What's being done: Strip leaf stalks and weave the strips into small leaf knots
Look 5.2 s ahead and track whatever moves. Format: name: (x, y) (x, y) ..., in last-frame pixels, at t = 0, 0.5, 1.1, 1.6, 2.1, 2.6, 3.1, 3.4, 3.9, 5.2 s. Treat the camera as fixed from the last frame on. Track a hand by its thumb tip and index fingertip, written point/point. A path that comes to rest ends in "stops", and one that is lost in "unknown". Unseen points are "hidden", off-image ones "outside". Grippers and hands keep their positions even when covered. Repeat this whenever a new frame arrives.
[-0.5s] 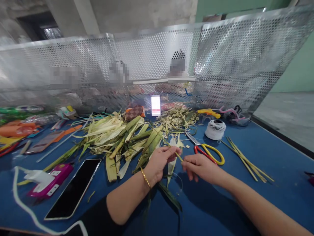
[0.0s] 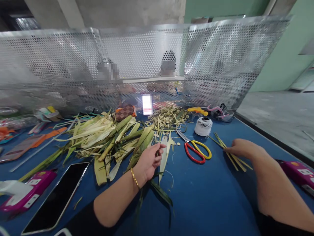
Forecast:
bunch of thin leaf strips: (231, 154) (212, 138) (174, 153) (161, 146) (166, 144) (181, 154) (172, 154) (163, 147) (164, 144) (159, 148)
single thin leaf stalk: (160, 146) (164, 157) hidden hidden hidden hidden hidden hidden hidden hidden
left hand: (160, 144)/(164, 148) (171, 149)/(175, 150) (178, 157)/(182, 164) (167, 147)/(168, 154) (173, 149)/(172, 155) (181, 155)/(185, 168) (178, 153)/(177, 163) (169, 146)/(169, 152) (171, 145)/(175, 152) (168, 147)/(167, 153)
right hand: (223, 147)/(235, 152) (208, 133)/(209, 140) (173, 151)/(180, 158) (169, 167)/(168, 151) (177, 151)/(174, 146) (177, 149)/(178, 155) (178, 146)/(175, 154) (175, 151)/(172, 165) (167, 160)/(168, 169) (198, 136)/(195, 137)

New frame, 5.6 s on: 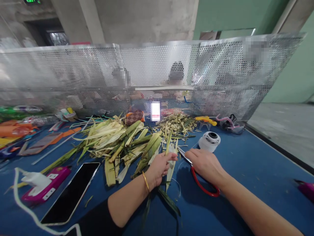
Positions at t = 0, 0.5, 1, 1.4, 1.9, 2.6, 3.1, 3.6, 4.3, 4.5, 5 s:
bunch of thin leaf strips: (167, 151) (169, 156) (165, 150) (164, 147) (163, 147) (163, 147) (162, 146) (176, 152) (178, 165) (168, 184) (159, 183)
red and yellow scissors: (200, 172) (200, 172) (200, 172) (200, 172) (203, 177) (211, 193) (216, 185) (213, 185) stops
left hand: (175, 154)/(176, 157) (178, 158)/(175, 164) (174, 155)/(173, 159) (172, 154)/(170, 158) (172, 153)/(169, 157) (173, 153)/(170, 158) (171, 153)/(169, 157) (179, 163)/(179, 167) (185, 172)/(182, 176) (191, 168)/(188, 170) (183, 162)/(174, 164)
right hand: (192, 156)/(188, 160) (179, 166)/(178, 162) (210, 143)/(213, 133) (213, 169)/(211, 165) (216, 183)/(201, 163) (206, 167)/(205, 179) (202, 174)/(207, 182) (177, 145)/(173, 147) (184, 152)/(186, 155) (181, 157)/(182, 162) (176, 160)/(175, 169)

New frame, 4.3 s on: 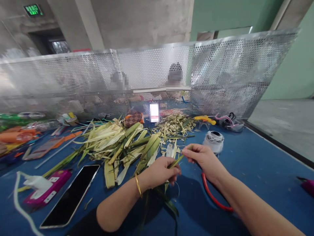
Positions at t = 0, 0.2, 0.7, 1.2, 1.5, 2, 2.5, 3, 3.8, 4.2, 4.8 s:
bunch of thin leaf strips: (174, 165) (164, 184) (156, 183) (159, 178) (159, 178) (160, 182) (159, 176) (154, 171) (163, 167) (169, 170) (155, 165)
short piece of white string: hidden hidden hidden (178, 153) (177, 155) (177, 155) (177, 156) (174, 149) (177, 155) (180, 164) (174, 159)
left hand: (182, 172)/(179, 176) (187, 168)/(184, 170) (179, 162)/(171, 164) (175, 155)/(178, 162) (178, 160)/(180, 165) (181, 161)/(178, 161) (178, 157)/(176, 166) (163, 148)/(165, 150) (176, 158)/(175, 164) (181, 173)/(180, 179) (171, 159)/(171, 164)
right hand: (180, 151)/(183, 155) (176, 157)/(179, 162) (172, 160)/(172, 169) (179, 153)/(185, 160) (178, 153)/(181, 160) (176, 153)/(177, 156) (179, 154)/(181, 159) (182, 148)/(186, 155) (181, 154)/(186, 160) (179, 157)/(186, 163) (177, 162)/(178, 167)

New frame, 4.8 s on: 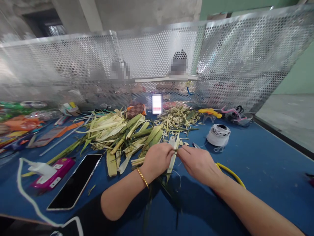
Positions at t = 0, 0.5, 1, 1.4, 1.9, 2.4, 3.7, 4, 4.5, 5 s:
bunch of thin leaf strips: (157, 156) (159, 151) (159, 154) (164, 155) (158, 154) (163, 152) (163, 156) (160, 168) (165, 172) (169, 174)
left hand: (174, 152)/(173, 156) (173, 145)/(173, 151) (172, 147)/(173, 153) (179, 158)/(180, 162) (173, 149)/(173, 154) (173, 146)/(175, 153) (176, 147)/(175, 153) (175, 149)/(176, 152) (173, 148)/(176, 150) (175, 149)/(178, 150)
right hand: (180, 155)/(180, 160) (179, 151)/(181, 159) (178, 160)/(177, 167) (183, 145)/(188, 154) (179, 156)/(179, 164) (178, 148)/(178, 156) (177, 149)/(181, 158) (178, 150)/(184, 159) (177, 152)/(175, 154) (178, 151)/(175, 154)

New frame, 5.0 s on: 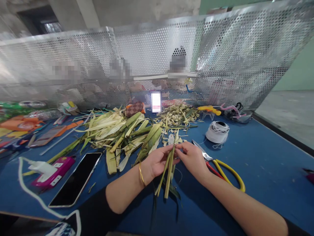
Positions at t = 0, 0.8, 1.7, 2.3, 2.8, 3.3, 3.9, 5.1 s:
bunch of thin leaf strips: (168, 170) (167, 172) (167, 176) (165, 179) stops
short piece of white string: (175, 147) (175, 150) (178, 152) (177, 152) (177, 152) (178, 154) (177, 155) (177, 153)
left hand: (173, 147)/(177, 148) (175, 152)/(176, 153) (175, 152)/(175, 154) (183, 153)/(178, 158) (183, 154)/(179, 161) (180, 160)/(183, 162) (179, 153)/(177, 159) (179, 155)/(176, 154)
right hand: (177, 149)/(174, 151) (175, 149)/(178, 153) (182, 151)/(179, 149) (177, 152)/(182, 156) (174, 151)/(179, 156) (175, 150)/(181, 155) (180, 153)/(178, 152) (178, 156)/(172, 150)

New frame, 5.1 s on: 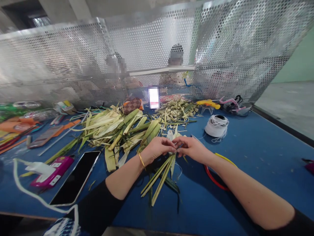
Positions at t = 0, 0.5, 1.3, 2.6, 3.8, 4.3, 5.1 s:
bunch of thin leaf strips: (163, 174) (163, 170) stops
left hand: (178, 151)/(175, 150) (172, 148)/(175, 149) (177, 145)/(177, 146) (176, 148)/(176, 150) (176, 144)/(175, 149) (164, 140)/(163, 144) (174, 140)/(170, 145)
right hand: (177, 152)/(171, 146) (179, 150)/(176, 143) (176, 147)/(177, 147) (178, 146)/(181, 148) (179, 147)/(180, 149) (186, 151)/(185, 153) (184, 153)/(187, 155)

